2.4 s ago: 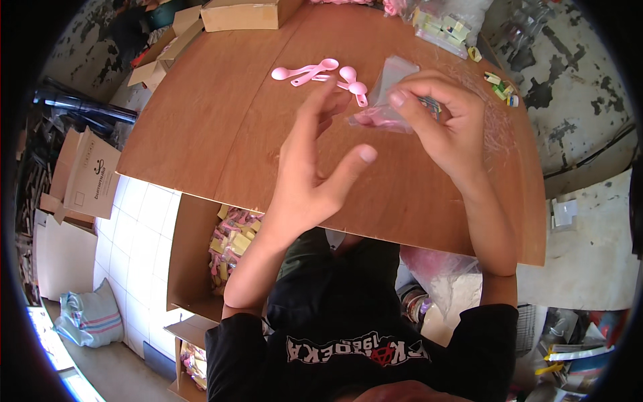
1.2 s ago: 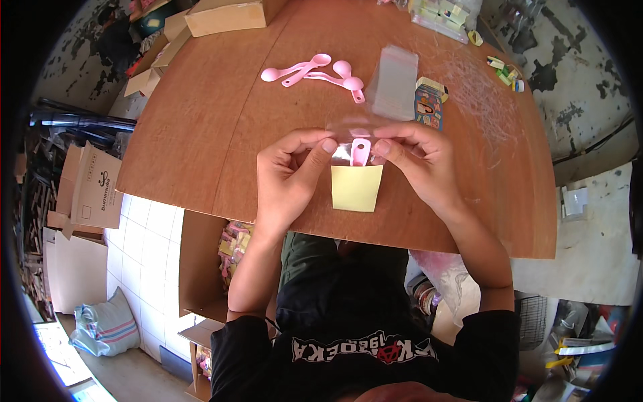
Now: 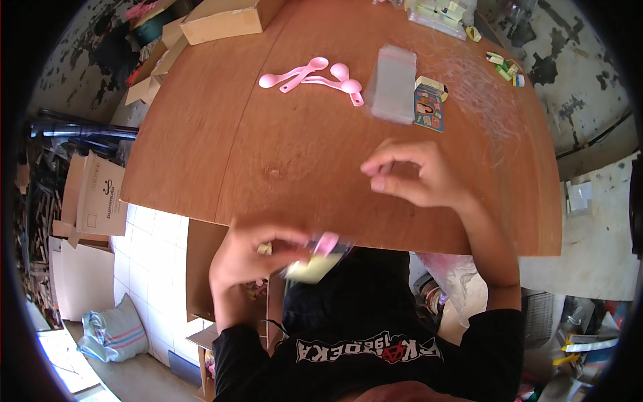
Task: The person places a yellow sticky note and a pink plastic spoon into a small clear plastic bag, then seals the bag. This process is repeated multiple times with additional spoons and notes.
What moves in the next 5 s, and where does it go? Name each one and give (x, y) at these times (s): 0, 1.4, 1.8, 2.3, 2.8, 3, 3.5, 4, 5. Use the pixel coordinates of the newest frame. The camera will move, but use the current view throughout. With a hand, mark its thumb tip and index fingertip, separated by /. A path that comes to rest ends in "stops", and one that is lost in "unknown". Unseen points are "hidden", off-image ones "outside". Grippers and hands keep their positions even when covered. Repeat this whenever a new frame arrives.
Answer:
small clear plastic bag: (393, 84) (306, 184) (292, 158) (353, 179) (351, 221) (354, 221) (368, 210) (341, 212) (292, 150)
yellow card with blue printed side: (428, 109) (428, 109) (392, 210) (384, 195) (369, 186) (363, 199) (352, 232) (319, 243) (285, 196)
pink plastic spoon: (334, 83) (334, 83) (334, 83) (334, 83) (334, 83) (334, 83) (334, 83) (334, 83) (368, 201)
left hand: (302, 255)/(305, 231) (293, 167)/(292, 149) (280, 159)/(294, 153) (347, 181)/(356, 175) (363, 203)/(368, 201) (369, 204)/(373, 202) (373, 209)/(373, 179) (352, 204)/(328, 159) (311, 172)/(291, 148)
right hand: (378, 183)/(371, 170) (408, 145)/(407, 133) (399, 265)/(397, 235) (435, 190)/(445, 178) (399, 161)/(402, 151) (391, 174)/(391, 164) (387, 215)/(367, 203) (350, 208)/(341, 196) (362, 203)/(354, 193)

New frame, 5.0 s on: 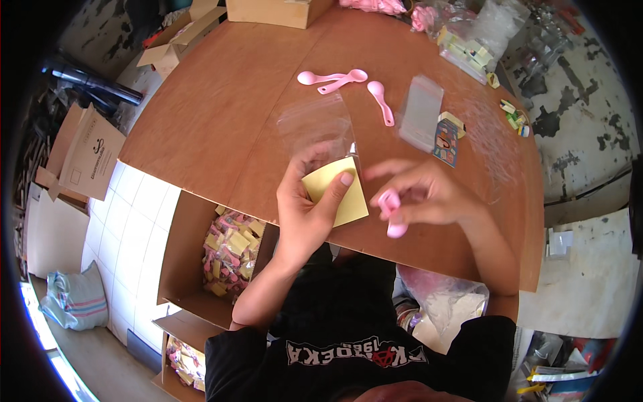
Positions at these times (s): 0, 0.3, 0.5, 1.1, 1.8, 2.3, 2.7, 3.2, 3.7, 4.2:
small clear plastic bag: (323, 151) (358, 167) (369, 178) (389, 193) (420, 182) (403, 203) (406, 223) (414, 233) (416, 210) (424, 228)
yellow card with blue printed side: (336, 193) (359, 210) (365, 217) (380, 223) (404, 198) (396, 235) (394, 254) (399, 253) (404, 252) hidden
pink plastic spoon: (393, 213) (390, 241) (435, 178) (420, 151) (425, 171) (404, 210) (398, 232) (391, 249) (406, 234) (409, 242)
left hand: (349, 176)/(331, 149) (350, 171)/(331, 137) (361, 184)/(345, 146) (379, 194)/(373, 160) (384, 200)/(371, 148) (395, 191)/(397, 154) (397, 205)/(402, 187) (390, 221)/(403, 206) (401, 199)/(409, 182) (410, 213)/(422, 199)
right hand: (390, 214)/(382, 203) (390, 246)/(381, 225) (445, 171)/(451, 129) (434, 140)/(449, 107) (442, 172)/(439, 159) (425, 195)/(418, 178) (420, 195)/(422, 181) (441, 194)/(445, 189) (439, 212)/(445, 202) (441, 204)/(442, 200)

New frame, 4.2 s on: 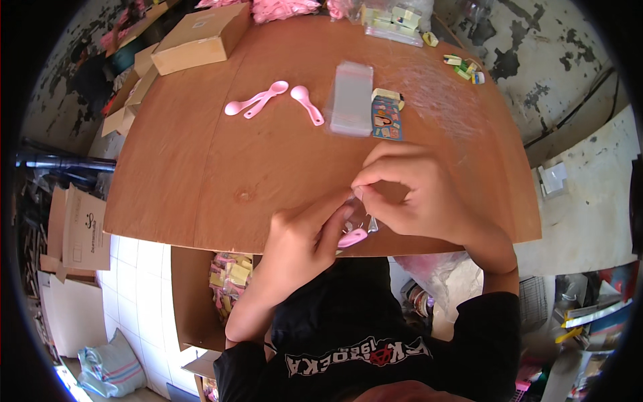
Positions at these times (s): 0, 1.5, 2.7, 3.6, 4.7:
small clear plastic bag: (359, 219) (324, 176) (321, 197) (319, 199) (309, 226)
yellow card with blue printed side: hidden (324, 197) (321, 208) (319, 210) (310, 241)
pink plastic spoon: (353, 237) (338, 161) (334, 174) (332, 175) (322, 203)
left hand: (342, 208)/(350, 190) (344, 184)/(329, 146) (297, 176)/(306, 164) (290, 179)/(303, 169) (302, 238)/(290, 198)
right hand: (369, 190)/(367, 185) (340, 150)/(334, 140) (353, 168)/(342, 170) (350, 177)/(341, 175) (328, 221)/(326, 174)

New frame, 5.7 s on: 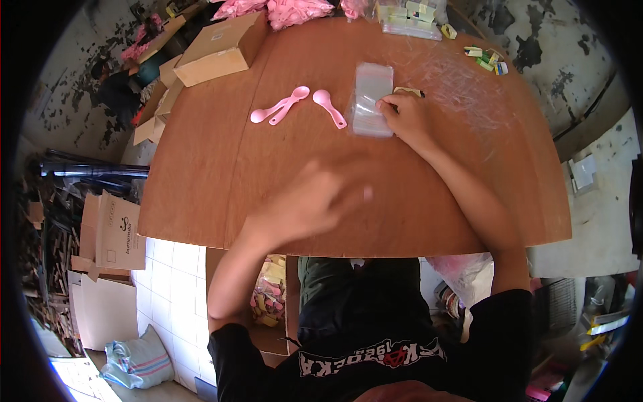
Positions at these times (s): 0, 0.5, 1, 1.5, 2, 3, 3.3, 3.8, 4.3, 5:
small clear plastic bag: (372, 100) (383, 99) (322, 161) (294, 189) (282, 227) (303, 211) (304, 215) (304, 219) (309, 237) (295, 213)
yellow card with blue printed side: (410, 119) (410, 119) (409, 121) (400, 238) (349, 157) (347, 126) (337, 127) (337, 133) (342, 182) hidden
left hand: (367, 200)/(373, 176) (364, 134)/(360, 99) (314, 147)/(296, 113) (305, 167)/(299, 145) (311, 178)/(313, 164) (311, 186)/(300, 154) (316, 193)/(305, 155) (311, 190)/(296, 154) (325, 193)/(316, 155) (330, 205)/(328, 179)
right hand: (380, 105)/(383, 104) (393, 98)/(395, 96) (412, 173)/(417, 138) (423, 262)/(416, 253) (368, 112)/(349, 109) (378, 101)/(373, 89) (370, 101)/(366, 87) (362, 107)/(361, 101) (345, 157)/(346, 150) (353, 215)/(338, 201)

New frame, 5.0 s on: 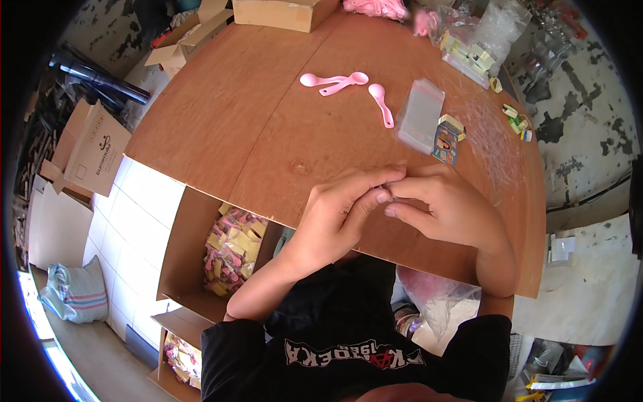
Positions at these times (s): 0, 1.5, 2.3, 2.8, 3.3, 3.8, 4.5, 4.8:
small clear plastic bag: (383, 191) (379, 178) (379, 182) (385, 191) (404, 187) (438, 148) (406, 200) (412, 200)
yellow card with blue printed side: hidden (370, 205) (362, 208) (368, 212) (376, 208) (420, 155) (390, 230) (396, 234)
pink plastic spoon: (382, 105) (412, 110) (455, 140) (417, 172) (406, 179) (433, 141) (394, 197) (397, 199)
left hand: (385, 195)/(394, 170) (389, 197)/(379, 160) (385, 205)/(380, 162) (390, 213)/(387, 156) (403, 220)/(397, 146) (406, 184)/(396, 126) (404, 159)/(407, 156) (408, 162)/(414, 153)
right hand: (397, 212)/(387, 194) (422, 136)/(417, 113) (490, 142)/(482, 130) (446, 157)/(438, 143) (422, 165)/(419, 153) (461, 136)/(457, 127) (439, 170)/(439, 159) (437, 168)/(435, 152)

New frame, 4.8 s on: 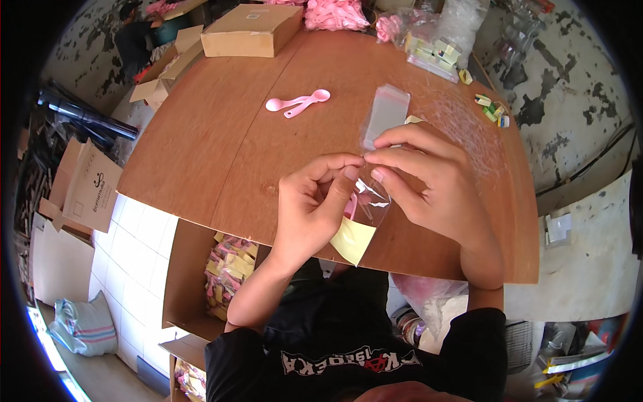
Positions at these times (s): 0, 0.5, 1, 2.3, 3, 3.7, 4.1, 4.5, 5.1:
small clear plastic bag: (364, 206) (357, 197) (370, 199) (371, 186) (368, 207) (363, 216) (328, 267) hidden hidden
yellow card with blue printed side: (353, 240) (351, 223) (354, 238) (364, 211) (365, 223) (361, 227) (324, 276) hidden hidden
pink plastic spoon: (351, 207) (349, 205) (349, 211) (357, 181) (354, 191) (350, 196) (314, 249) hidden hidden
left hand: (355, 171)/(362, 161) (364, 195)/(367, 168) (345, 193)/(345, 157) (359, 185)/(357, 159) (345, 185)/(352, 173) (337, 196)/(346, 190) (309, 270)/(314, 239) (264, 306)/(264, 275) (370, 152)/(380, 123)
right hand: (385, 171)/(379, 157) (388, 172)/(392, 168) (468, 141)/(466, 135) (395, 169)/(388, 156) (396, 187)/(389, 179) (393, 204)/(386, 196) (379, 213)/(374, 194) (385, 133)/(387, 131) (395, 127)/(395, 127)

